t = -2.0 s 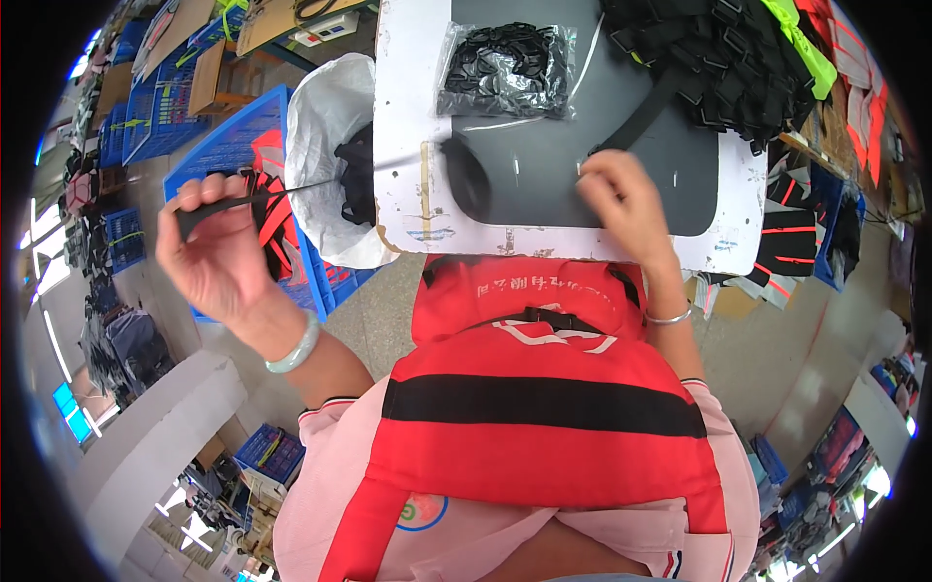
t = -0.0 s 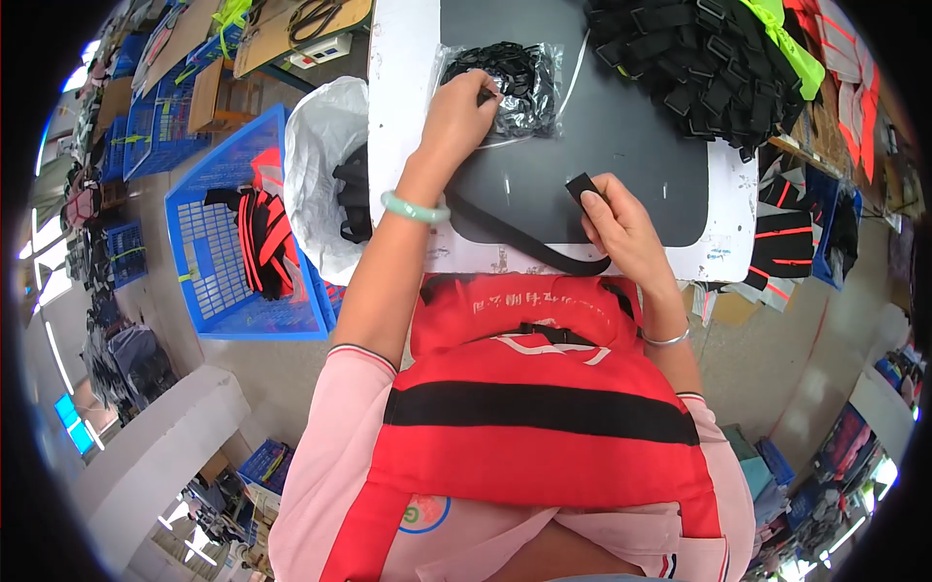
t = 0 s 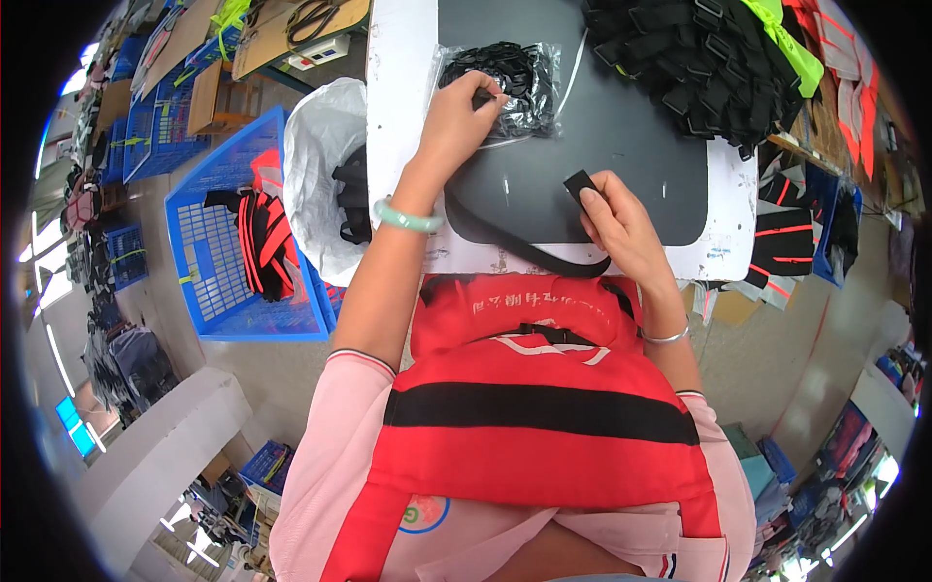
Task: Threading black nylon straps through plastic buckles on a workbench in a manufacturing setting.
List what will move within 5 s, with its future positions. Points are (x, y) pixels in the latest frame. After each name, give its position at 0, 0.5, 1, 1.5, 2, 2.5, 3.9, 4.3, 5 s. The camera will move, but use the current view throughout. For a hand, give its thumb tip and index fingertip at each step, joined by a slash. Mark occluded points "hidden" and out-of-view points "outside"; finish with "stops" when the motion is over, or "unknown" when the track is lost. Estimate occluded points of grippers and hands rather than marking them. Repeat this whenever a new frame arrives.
black nylon strap with buckle: (532, 253) (529, 261) (537, 262) (537, 263) (543, 260) (546, 262) (559, 243) (561, 241) (578, 190)
left hand: (503, 101)/(489, 92) (527, 174)/(533, 172) (541, 187)/(539, 172) (547, 206)/(547, 185) (562, 206)/(558, 207) (502, 156)/(548, 158) (569, 249)/(573, 202) (575, 257)/(578, 216) (523, 222)/(511, 189)
right hand: (587, 191)/(580, 199) (559, 196)/(564, 182) (565, 200)/(580, 201) (566, 213)/(577, 211) (572, 200)/(578, 200) (556, 212)/(556, 220) (603, 221)/(595, 222) (622, 212)/(594, 199) (818, 209)/(806, 198)

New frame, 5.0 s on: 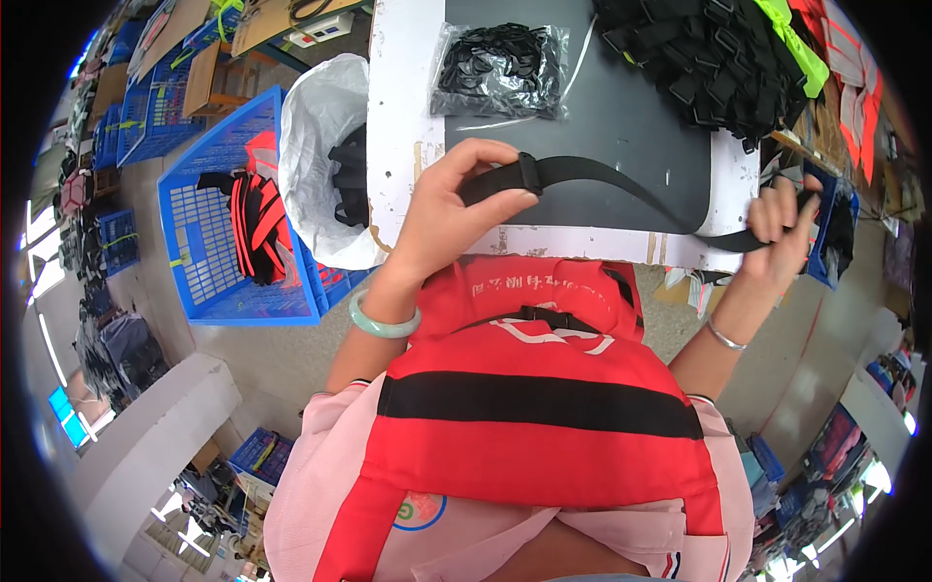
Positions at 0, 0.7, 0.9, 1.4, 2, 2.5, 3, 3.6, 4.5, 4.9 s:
black nylon strap with buckle: (582, 169) (548, 221) (552, 219) (553, 231) (311, 225) hidden hidden hidden hidden hidden
black nylon strap with buckle: hidden hidden hidden hidden hidden (638, 97) (614, 180) (560, 201) (531, 207) (543, 240)
small black plastic D-ring: hidden hidden hidden hidden hidden hidden hidden hidden (533, 103) (543, 124)
left hand: (526, 199)/(514, 166) (546, 235)/(553, 199) (576, 238)/(564, 206) (549, 206)/(565, 216) (191, 192)/(209, 177) (469, 148)/(485, 150) (539, 227)/(537, 221) (460, 74)/(451, 65) (526, 87)/(525, 84) (532, 126)/(534, 121)
right hand: (819, 199)/(808, 188) (578, 208)/(593, 220) (587, 184)/(583, 186) (549, 209)/(569, 196) (676, 110)/(682, 94) (608, 157)/(595, 144) (671, 154)/(636, 144) (679, 164)/(653, 170) (569, 138)/(563, 150) (569, 157)/(568, 168)

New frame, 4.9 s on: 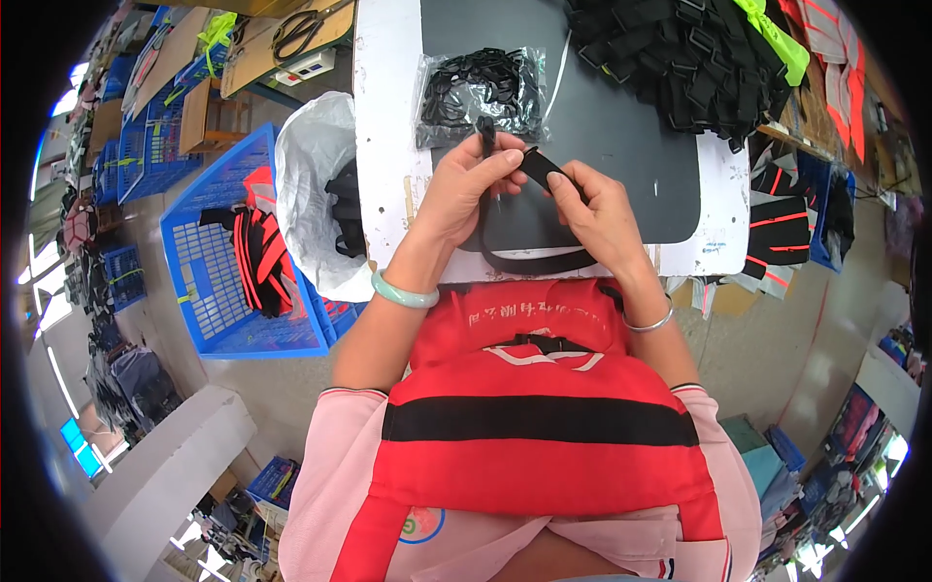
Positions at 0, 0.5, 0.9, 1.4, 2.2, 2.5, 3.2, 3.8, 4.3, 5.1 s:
black nylon strap with buckle: (536, 265) (540, 275) (544, 274) (548, 274) (541, 276) (552, 274) (562, 261) (569, 263) (589, 212) (546, 242)
small black plastic D-ring: (527, 150) (530, 166) (545, 184) (558, 190) hidden hidden hidden hidden hidden hidden
left hand: (516, 154)/(518, 148) (526, 176)/(524, 164) (537, 192)/(538, 169) (549, 197)/(551, 186) (523, 172)/(539, 186) (517, 199)/(561, 189) (558, 217)/(566, 163) (573, 240)/(573, 206) (518, 234)/(514, 202) (569, 268)/(572, 229)
right hand: (555, 181)/(556, 191) (556, 194)/(564, 198) (559, 198)/(566, 201) (570, 199)/(573, 202) (557, 217)/(557, 225) (567, 198)/(552, 214) (582, 202)/(581, 184) (614, 194)/(595, 173) (811, 196)/(807, 184) (588, 198)/(577, 215)

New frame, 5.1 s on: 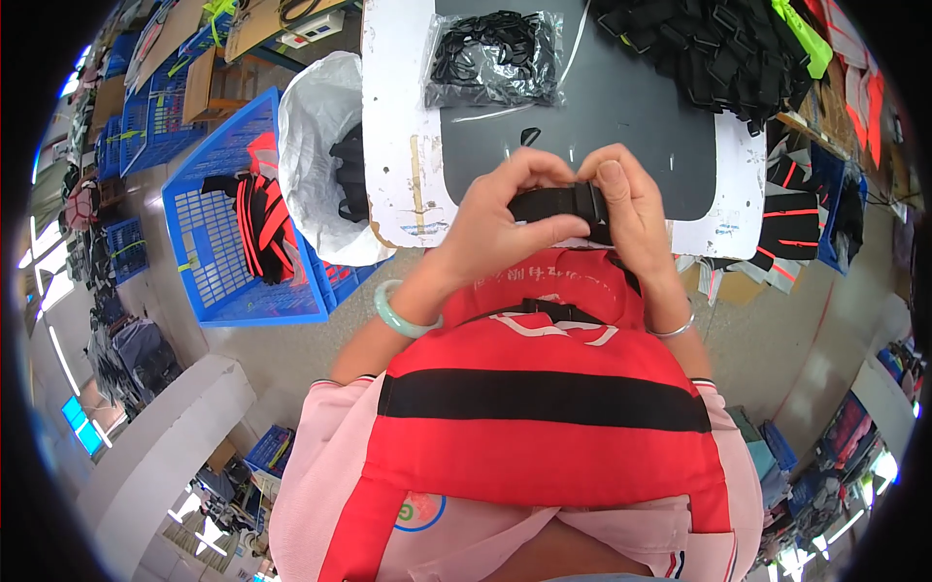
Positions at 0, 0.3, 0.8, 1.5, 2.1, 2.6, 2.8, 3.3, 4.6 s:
black nylon strap with buckle: (556, 205) (550, 233) (369, 198) hidden hidden hidden hidden hidden hidden
black nylon strap with buckle: hidden hidden hidden (639, 76) (632, 167) (574, 227) (567, 236) (566, 243) (544, 237)
small black plastic D-ring: (529, 137) (529, 137) (529, 137) (529, 137) (529, 137) (529, 137) (532, 133) (534, 137) (545, 170)
left hand: (579, 234)/(584, 193) (558, 195)/(545, 200) (146, 231)/(156, 233) (475, 139)/(480, 135) (515, 207)/(516, 195) (461, 127)/(463, 131) (528, 129)/(515, 114) (529, 129)/(526, 133) (539, 182)/(544, 163)
right hand: (602, 161)/(590, 179) (552, 179)/(563, 180) (552, 200)/(553, 184) (635, 115)/(617, 109) (757, 145)/(738, 117) (659, 176)/(645, 193) (596, 185)/(597, 206) (581, 177)/(596, 189) (556, 180)/(561, 181)

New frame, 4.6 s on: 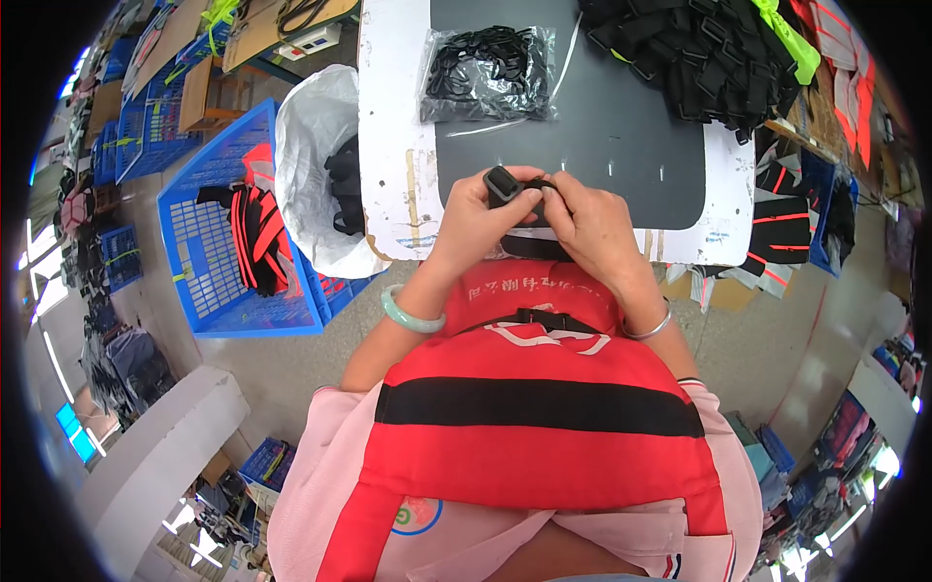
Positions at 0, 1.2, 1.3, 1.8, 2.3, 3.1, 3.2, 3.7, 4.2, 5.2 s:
black nylon strap with buckle: (539, 249) (540, 250) (541, 250) (540, 249) (539, 249) (564, 242) (565, 245) (572, 251) (562, 240) (561, 197)
small black plastic D-ring: (540, 183) (549, 204) (550, 203) (555, 195) hidden hidden hidden hidden hidden hidden
left hand: (534, 195)/(539, 176) (548, 219)/(546, 203) (548, 221)/(545, 206) (545, 200)/(544, 199) (503, 170)/(515, 168) (533, 253)/(547, 273) (532, 253)/(546, 274) (535, 253)/(551, 270) (550, 240)/(541, 255) (523, 234)/(522, 192)
right hand: (551, 193)/(556, 194) (561, 216)/(569, 218) (570, 204)/(572, 209) (549, 198)/(564, 188) (575, 205)/(567, 218) (602, 222)/(596, 240) (593, 226)/(585, 246) (596, 226)/(580, 247) (578, 221)/(566, 224) (739, 183)/(720, 162)

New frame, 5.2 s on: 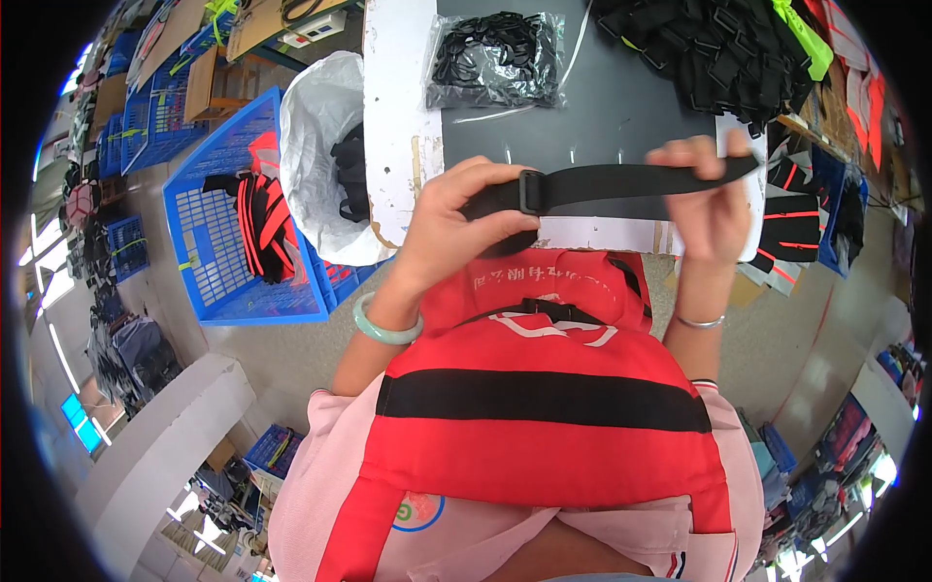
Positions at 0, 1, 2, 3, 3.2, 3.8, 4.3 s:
black nylon strap with buckle: (568, 185) (553, 212) (558, 191) (535, 176) (517, 175) (514, 175) (503, 177)
small black plastic D-ring: hidden (572, 206) (571, 191) (588, 179) (575, 183) (571, 194) (559, 191)
left hand: (529, 222)/(529, 180) (564, 232)/(567, 193) (559, 205)/(551, 183) (528, 197)/(532, 150) (534, 188)/(529, 147) (497, 164)/(525, 139) (438, 139)/(510, 141)
right hand: (751, 176)/(732, 154) (585, 172)/(589, 180) (568, 217)/(569, 177) (583, 198)/(589, 164) (568, 208)/(575, 168) (569, 218)/(571, 176) (540, 218)/(546, 181)

